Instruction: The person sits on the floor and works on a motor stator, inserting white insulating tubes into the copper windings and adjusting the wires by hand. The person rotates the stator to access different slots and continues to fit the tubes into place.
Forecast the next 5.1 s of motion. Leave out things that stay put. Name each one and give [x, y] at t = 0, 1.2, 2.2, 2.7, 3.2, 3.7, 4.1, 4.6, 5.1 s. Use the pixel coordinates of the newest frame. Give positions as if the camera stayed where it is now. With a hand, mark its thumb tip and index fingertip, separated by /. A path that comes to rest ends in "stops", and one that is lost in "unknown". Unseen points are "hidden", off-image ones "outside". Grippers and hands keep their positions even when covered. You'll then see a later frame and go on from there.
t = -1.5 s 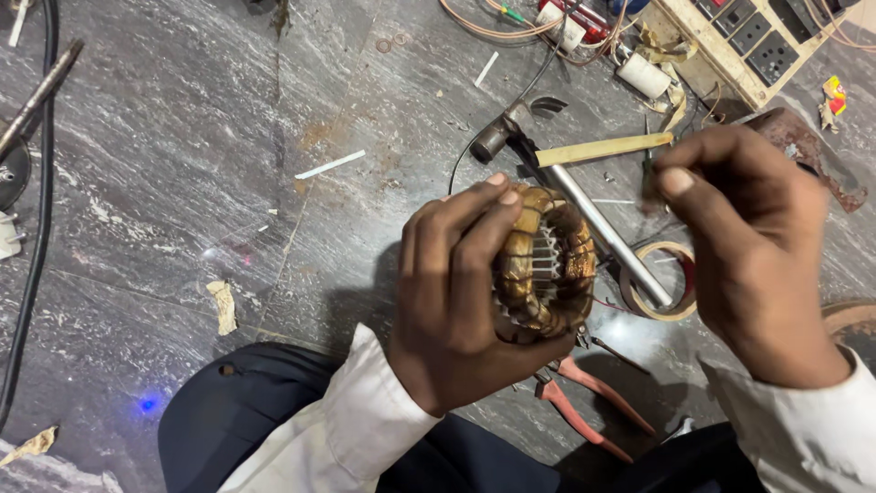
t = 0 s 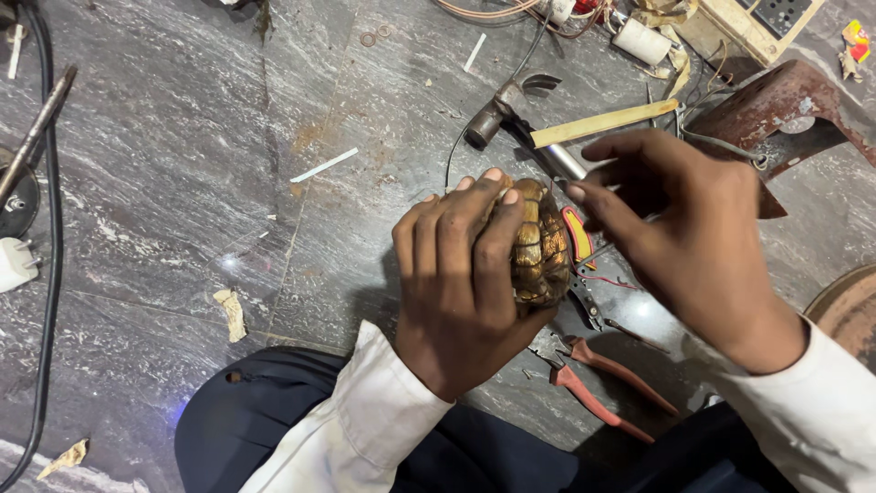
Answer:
copper-wound motor stator: [523, 246] [512, 244] [515, 241] [515, 239] [518, 241] [516, 236] [504, 236] [519, 218] [518, 212]
left hand: [572, 275]/[511, 194] [536, 282]/[500, 187] [538, 267]/[505, 188] [539, 267]/[505, 185] [541, 265]/[505, 184] [539, 272]/[502, 186] [544, 257]/[477, 179] [570, 281]/[477, 203] [516, 205]/[496, 191]
right hand: [582, 184]/[593, 151] [564, 240]/[548, 212] [550, 235]/[536, 214] [544, 245]/[536, 217] [537, 238]/[534, 219] [551, 242]/[526, 211] [549, 237]/[535, 220] [574, 187]/[515, 162] [557, 194]/[525, 156]

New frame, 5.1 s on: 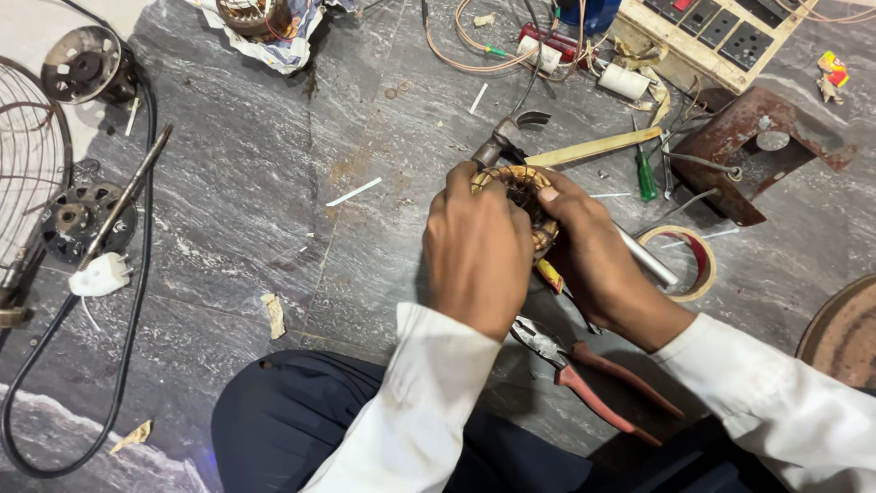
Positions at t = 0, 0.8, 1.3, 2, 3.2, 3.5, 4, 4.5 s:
right hand: [549, 197]/[525, 170] [536, 199]/[512, 175] [533, 203]/[508, 181] [530, 201]/[505, 185] [532, 203]/[510, 180] [529, 204]/[509, 183] stops

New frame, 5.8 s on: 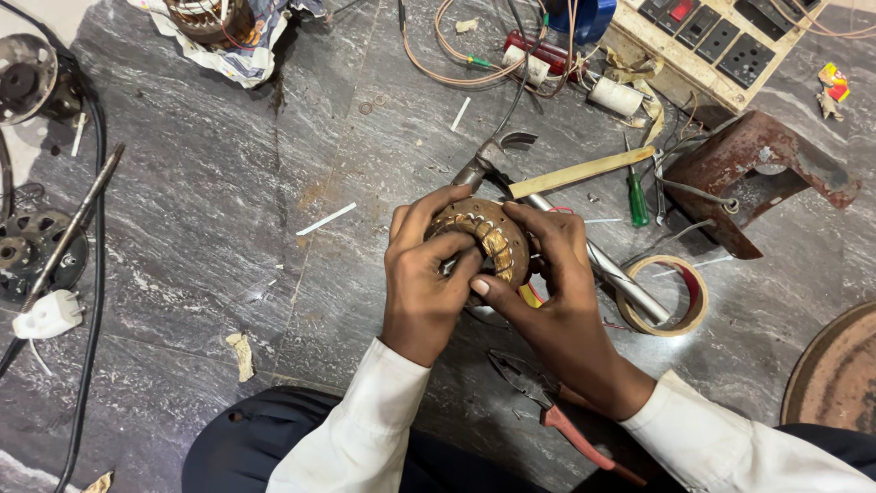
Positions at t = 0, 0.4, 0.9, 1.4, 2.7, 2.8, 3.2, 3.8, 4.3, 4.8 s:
copper-wound motor stator: [479, 251] [487, 249] [463, 259] [466, 265] [466, 271] [465, 271] [464, 279] [468, 288] stops
left hand: [472, 256]/[477, 244] [473, 258]/[475, 244] [413, 211]/[457, 208] [444, 212]/[457, 208] [438, 217]/[455, 221] [436, 217]/[455, 221] [421, 215]/[461, 224] [424, 219]/[478, 250] [421, 214]/[475, 255] [420, 214]/[481, 251]
right hand: [476, 286]/[506, 207] [486, 282]/[536, 206] [487, 286]/[494, 221] [518, 274]/[505, 245] [552, 255]/[557, 240] [550, 249]/[557, 242] [503, 297]/[493, 247] [497, 271]/[501, 263] [497, 273]/[495, 285] [509, 263]/[496, 265]

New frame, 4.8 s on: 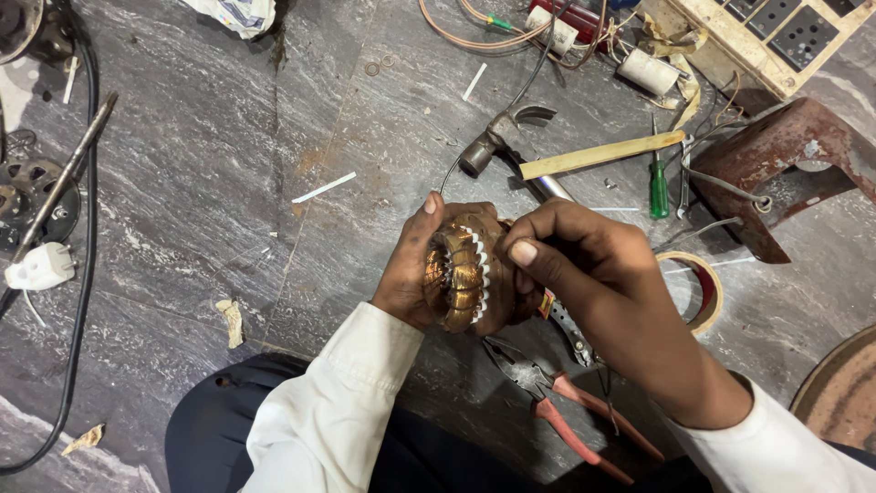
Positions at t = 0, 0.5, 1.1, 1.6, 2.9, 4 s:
copper-wound motor stator: [474, 271] [477, 272] [482, 270] [479, 255] [450, 241] [447, 249]
left hand: [426, 189]/[490, 232] [431, 194]/[487, 214] [435, 187]/[502, 221] [427, 178]/[502, 206] [454, 231]/[451, 223] [408, 180]/[426, 180]
right hand: [519, 250]/[505, 251] [504, 261]/[497, 264] [520, 225]/[525, 190] [470, 321]/[486, 197] [445, 287]/[461, 205] [443, 290]/[479, 201]

